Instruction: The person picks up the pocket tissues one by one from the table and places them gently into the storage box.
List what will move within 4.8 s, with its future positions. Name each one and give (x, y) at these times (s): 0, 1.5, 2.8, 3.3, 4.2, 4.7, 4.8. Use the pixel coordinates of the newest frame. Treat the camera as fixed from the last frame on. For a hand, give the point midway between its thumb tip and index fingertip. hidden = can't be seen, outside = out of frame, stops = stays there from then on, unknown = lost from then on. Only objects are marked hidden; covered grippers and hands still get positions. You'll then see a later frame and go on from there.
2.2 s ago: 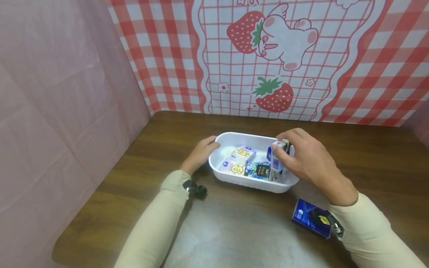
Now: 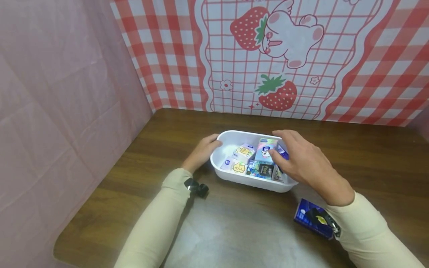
right hand: (275, 144) (274, 156) (288, 167) (296, 175) (302, 193) (304, 203) (304, 204)

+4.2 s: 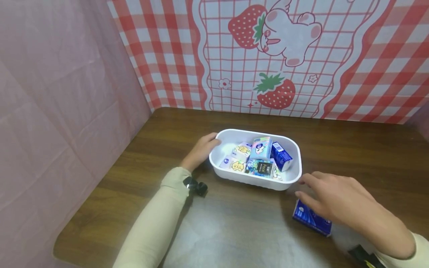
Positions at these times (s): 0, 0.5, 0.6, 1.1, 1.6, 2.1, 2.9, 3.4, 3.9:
dark blue pocket tissue pack: (312, 217) (312, 217) (312, 217) (309, 215) (307, 212) (306, 213) (305, 212) (306, 207) (307, 197)
right hand: (300, 191) (302, 201) (302, 202) (300, 204) (296, 207) (294, 209) (292, 207) (293, 202) (296, 191)

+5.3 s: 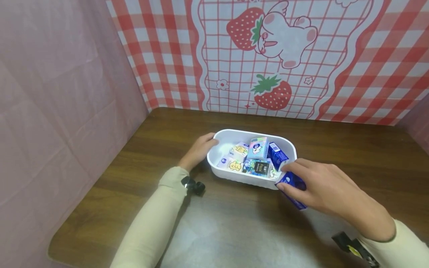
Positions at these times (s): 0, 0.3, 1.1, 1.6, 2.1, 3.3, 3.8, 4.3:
dark blue pocket tissue pack: (293, 188) (291, 186) (285, 177) (279, 172) (274, 170) (265, 158) (260, 157) (254, 157)
right hand: (282, 180) (281, 177) (276, 170) (271, 165) (267, 163) (260, 151) (254, 149) (250, 150)

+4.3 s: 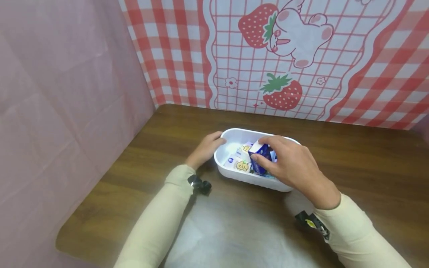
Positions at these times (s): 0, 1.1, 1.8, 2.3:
dark blue pocket tissue pack: (261, 158) (254, 155) (236, 154) (236, 154)
right hand: (259, 151) (258, 151) (275, 155) (290, 156)

